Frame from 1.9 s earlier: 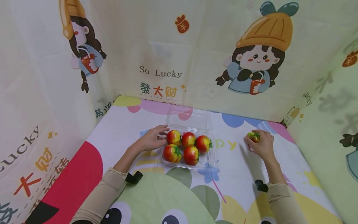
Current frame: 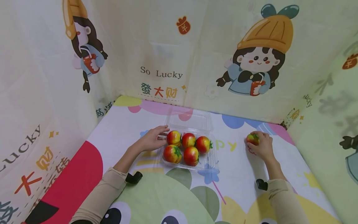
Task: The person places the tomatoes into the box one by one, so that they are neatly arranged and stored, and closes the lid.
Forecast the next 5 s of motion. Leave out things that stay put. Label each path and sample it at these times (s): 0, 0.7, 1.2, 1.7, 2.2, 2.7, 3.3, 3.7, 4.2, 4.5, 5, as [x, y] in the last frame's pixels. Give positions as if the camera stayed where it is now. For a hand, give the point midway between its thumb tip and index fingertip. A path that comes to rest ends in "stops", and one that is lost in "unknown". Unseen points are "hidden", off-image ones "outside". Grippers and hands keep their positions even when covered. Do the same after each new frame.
red and yellow tomato: [253, 139] [253, 140] [252, 141] [251, 141] [249, 141] [248, 141] [244, 141] [241, 143] [237, 143] [235, 143] [232, 144]
right hand: [253, 140] [253, 141] [251, 141] [250, 141] [250, 141] [248, 141] [244, 141] [241, 142] [237, 143] [234, 143] [232, 143]

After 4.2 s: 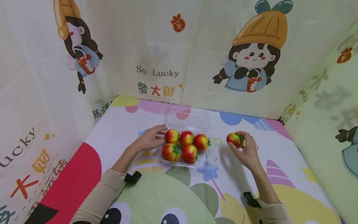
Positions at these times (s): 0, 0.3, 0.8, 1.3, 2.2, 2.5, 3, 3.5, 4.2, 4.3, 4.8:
red and yellow tomato: [235, 140] [233, 140] [230, 141] [226, 141] [220, 140] [218, 142] [211, 148] [209, 147] [205, 149] [204, 149] [204, 155]
right hand: [234, 140] [232, 140] [230, 140] [227, 140] [221, 139] [219, 142] [212, 148] [209, 147] [205, 149] [205, 149] [203, 152]

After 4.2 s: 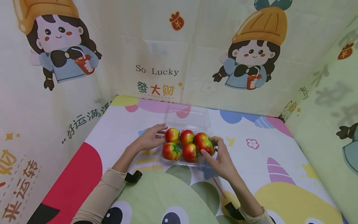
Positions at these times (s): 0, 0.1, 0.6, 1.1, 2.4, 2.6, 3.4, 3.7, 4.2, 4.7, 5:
right hand: [205, 147] [205, 148] [203, 150] [202, 152] [207, 141] [209, 137] [214, 124] [213, 122] [210, 120] [211, 118] [212, 117]

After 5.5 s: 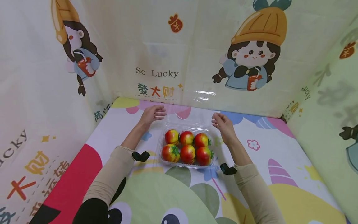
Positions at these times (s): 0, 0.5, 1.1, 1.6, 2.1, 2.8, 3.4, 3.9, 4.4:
clear plastic box lid: [190, 108] [192, 106] [193, 110] [192, 117] [191, 127] [189, 139] [188, 143] stops
left hand: [161, 105] [162, 102] [161, 106] [158, 116] [159, 128] [160, 141] [160, 147] stops
right hand: [215, 114] [219, 111] [224, 112] [226, 122] [224, 133] [220, 147] [214, 155] [212, 157] [215, 155]

